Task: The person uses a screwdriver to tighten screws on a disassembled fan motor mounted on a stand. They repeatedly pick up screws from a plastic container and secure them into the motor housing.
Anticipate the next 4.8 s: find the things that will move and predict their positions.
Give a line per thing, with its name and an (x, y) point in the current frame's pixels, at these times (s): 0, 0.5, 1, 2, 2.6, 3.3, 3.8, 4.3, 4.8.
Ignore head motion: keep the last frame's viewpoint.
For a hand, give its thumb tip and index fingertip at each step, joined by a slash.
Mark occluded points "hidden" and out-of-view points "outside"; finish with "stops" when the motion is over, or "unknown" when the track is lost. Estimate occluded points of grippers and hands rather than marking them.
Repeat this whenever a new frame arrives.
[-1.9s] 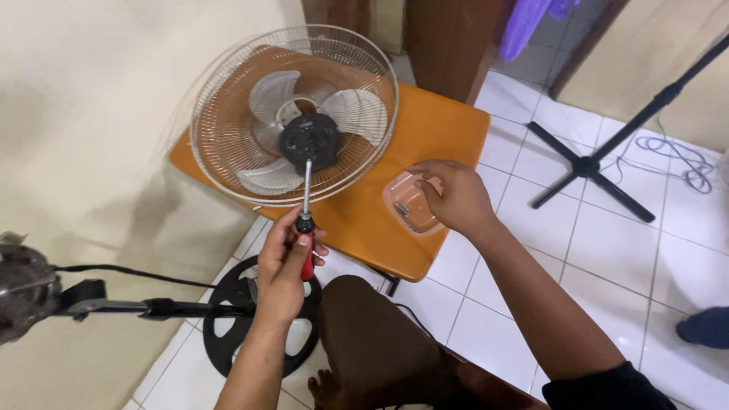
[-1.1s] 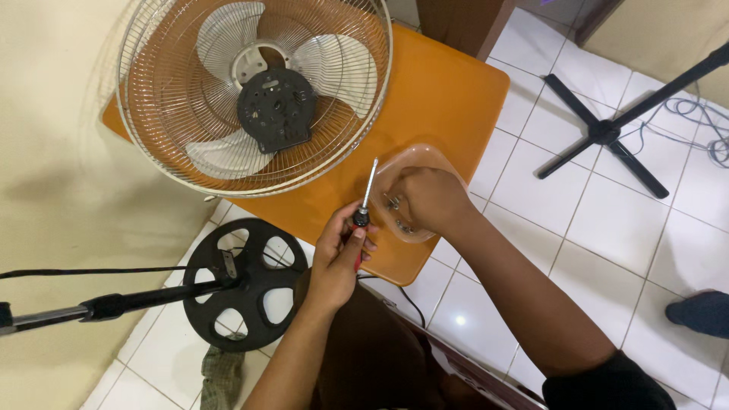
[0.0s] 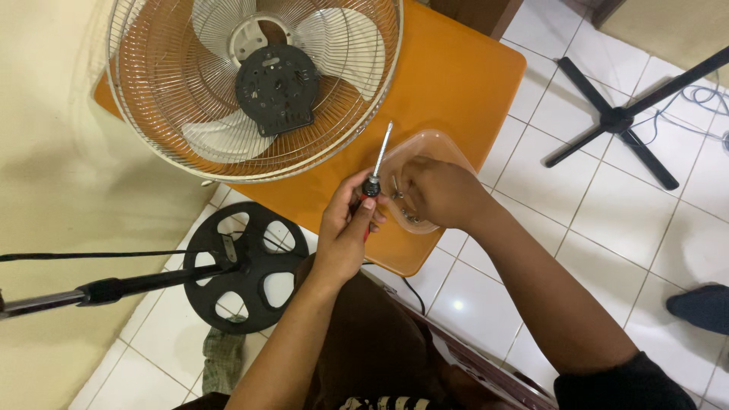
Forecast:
red and black screwdriver: (372, 184) (371, 181) (354, 195) outside outside outside outside outside outside
long metal screw: (396, 187) (396, 187) (399, 182) (100, 366) (26, 388) outside outside outside outside
left hand: (373, 201)/(375, 173) (371, 199)/(374, 171) (352, 208)/(359, 179) (96, 390)/(91, 382) outside outside outside outside outside
right hand: (411, 194)/(409, 188) (407, 195)/(408, 191) (409, 181)/(405, 178) (135, 340)/(125, 351) (26, 393)/outside outside outside outside outside

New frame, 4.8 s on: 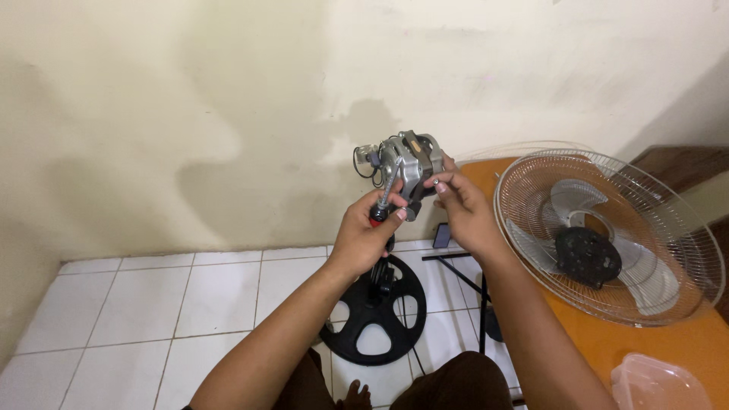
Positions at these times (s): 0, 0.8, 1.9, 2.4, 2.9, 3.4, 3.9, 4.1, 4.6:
red and black screwdriver: (382, 205) (369, 197) (365, 195) (385, 211) (374, 208) (371, 214) (373, 219) stops
long metal screw: (436, 182) (443, 198) (426, 217) (444, 194) (443, 204) (407, 226) (406, 226) (407, 226) (410, 209)
left hand: (405, 212)/(403, 210) (390, 202)/(387, 199) (387, 203)/(384, 202) (411, 217)/(409, 216) (406, 214)/(407, 209) (406, 220)/(403, 214) (402, 226)/(404, 217) (402, 227)/(406, 219) (407, 225)/(410, 225)
right hand: (439, 184)/(427, 186) (444, 199)/(434, 198) (427, 222)/(420, 217) (448, 199)/(435, 197) (445, 211)/(440, 200) (410, 237)/(404, 209) (409, 230)/(400, 213) (410, 231)/(403, 217) (414, 233)/(408, 223)

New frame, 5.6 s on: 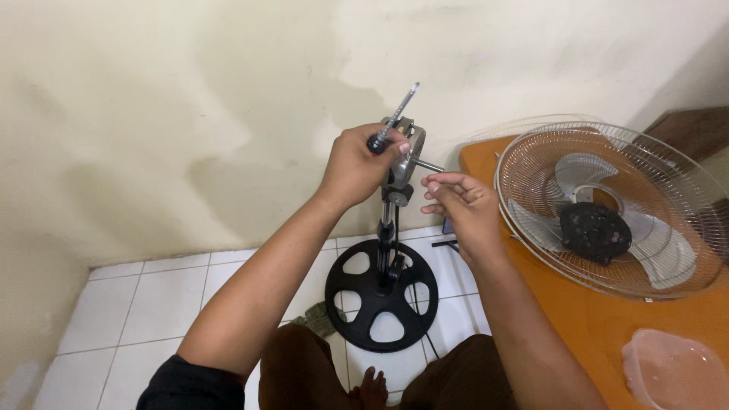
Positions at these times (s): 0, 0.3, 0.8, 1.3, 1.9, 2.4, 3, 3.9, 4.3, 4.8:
red and black screwdriver: (382, 136) (371, 165) (364, 189) (381, 178) (378, 193) (379, 200) (333, 159) (348, 170) (352, 171) (354, 172)
long metal screw: (408, 156) (400, 185) (412, 194) (424, 203) (416, 186) (408, 185) (428, 169) (412, 157) stops
left hand: (410, 143)/(407, 144) (399, 175)/(401, 176) (395, 215)/(376, 190) (415, 202)/(397, 194) (414, 201)/(398, 185) (402, 197)/(397, 181) (365, 154)/(363, 148) (381, 166)/(378, 163) stops
right hand: (435, 186)/(430, 180) (428, 197)/(422, 189) (401, 224)/(392, 208) (425, 209)/(418, 198) (424, 190)/(413, 187) (419, 186)/(404, 185) (429, 171)/(428, 163) (420, 160)/(420, 151) (420, 160)/(424, 155) (409, 163)/(420, 153)

